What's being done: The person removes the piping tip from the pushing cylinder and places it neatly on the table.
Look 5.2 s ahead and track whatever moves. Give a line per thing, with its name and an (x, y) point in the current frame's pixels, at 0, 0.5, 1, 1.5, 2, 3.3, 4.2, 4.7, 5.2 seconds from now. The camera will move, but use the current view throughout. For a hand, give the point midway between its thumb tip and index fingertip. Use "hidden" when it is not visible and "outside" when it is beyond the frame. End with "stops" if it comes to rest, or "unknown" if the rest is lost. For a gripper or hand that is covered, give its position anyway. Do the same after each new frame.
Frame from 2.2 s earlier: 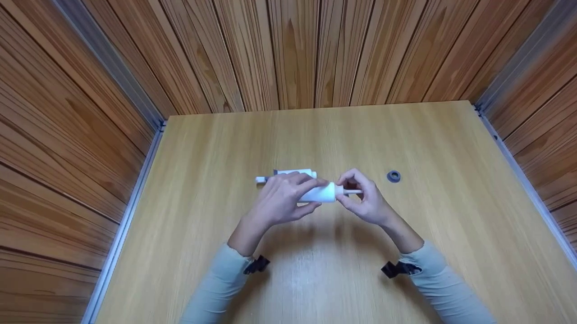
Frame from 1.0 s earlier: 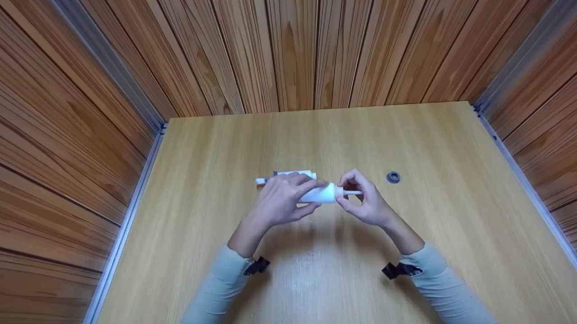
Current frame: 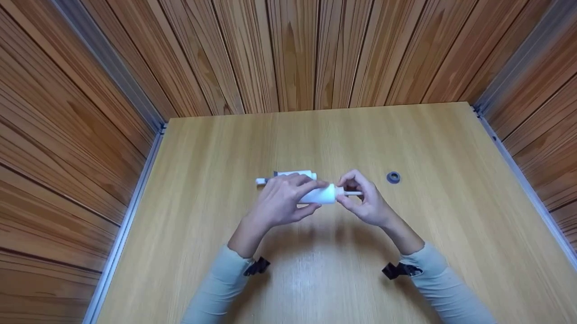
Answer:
beige screw ring: (340, 193) (342, 192) (341, 192) (341, 192) (345, 192) (346, 191) (350, 191) (354, 191) (355, 192)
right hand: (343, 193) (343, 191) (343, 192) (343, 193) (344, 193) (347, 192) (354, 192) (358, 191) (359, 191)

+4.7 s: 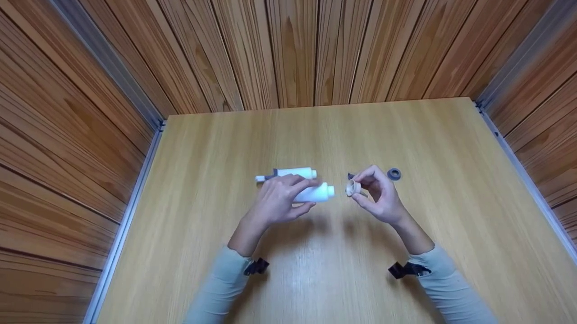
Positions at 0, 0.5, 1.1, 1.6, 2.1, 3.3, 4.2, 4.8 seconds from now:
white piping cylinder with beige plunger handle: (302, 193) (301, 199) (297, 198) (296, 201) (295, 201) (294, 204) (298, 209) (298, 209)
beige piping tip: (362, 192) (363, 192) (364, 193) (363, 193) (362, 193) (359, 193) (351, 195) (345, 192)
beige screw ring: (354, 188) (355, 189) (356, 189) (355, 191) (355, 191) (351, 191) (343, 192) (337, 189)
left hand: (321, 194) (319, 199) (312, 199) (311, 200) (310, 202) (310, 203) (316, 191) (326, 188)
right hand: (358, 188) (359, 189) (359, 190) (359, 190) (359, 191) (354, 191) (347, 194) (341, 190)

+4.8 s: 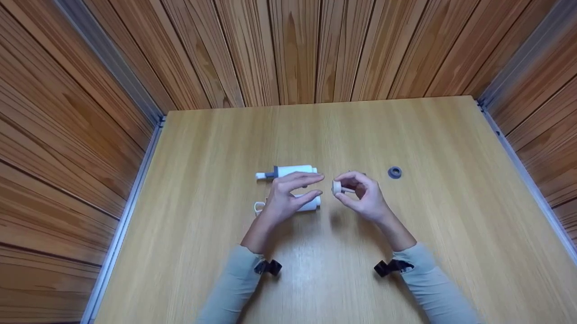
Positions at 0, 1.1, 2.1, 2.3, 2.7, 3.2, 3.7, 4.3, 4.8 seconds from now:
beige piping tip: (345, 190) (338, 188) (331, 188) (331, 187) (331, 188) (330, 188) stops
beige screw ring: (337, 187) (330, 186) stops

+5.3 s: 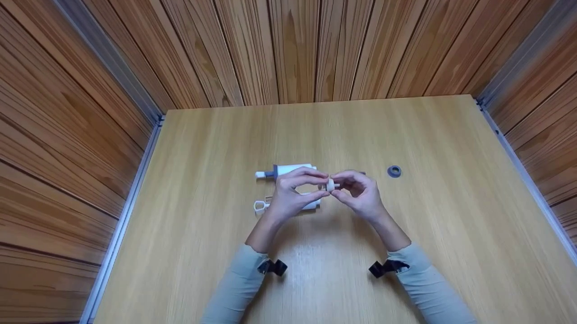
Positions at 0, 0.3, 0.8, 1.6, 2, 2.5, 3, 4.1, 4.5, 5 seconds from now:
beige piping tip: (331, 185) (331, 186) (326, 183) (326, 180) (327, 180) (342, 180) (361, 184) (371, 193) (368, 198) (362, 202)
beige screw ring: (331, 184) (331, 185) (335, 179) (340, 178) (355, 175) (378, 178) (402, 181) (409, 188) (406, 193) (403, 196)
left hand: (332, 188) (332, 188) (329, 183) (328, 183) (328, 182) (343, 183) (362, 185) (373, 195) (370, 199) (365, 202)
right hand: (336, 186) (336, 186) (342, 180) (347, 180) (363, 178) (386, 182) (409, 184) (417, 191) (414, 195) (410, 196)

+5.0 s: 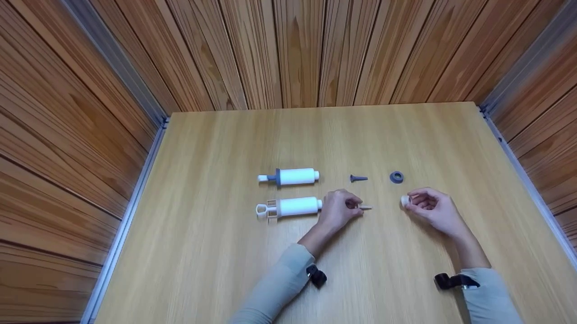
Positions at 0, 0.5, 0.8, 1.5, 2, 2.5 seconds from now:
left hand: (367, 207) (365, 207) (365, 208) (366, 206) (364, 195) (336, 191)
right hand: (412, 202) (410, 207) (411, 208) (412, 205) (414, 193) (418, 188)

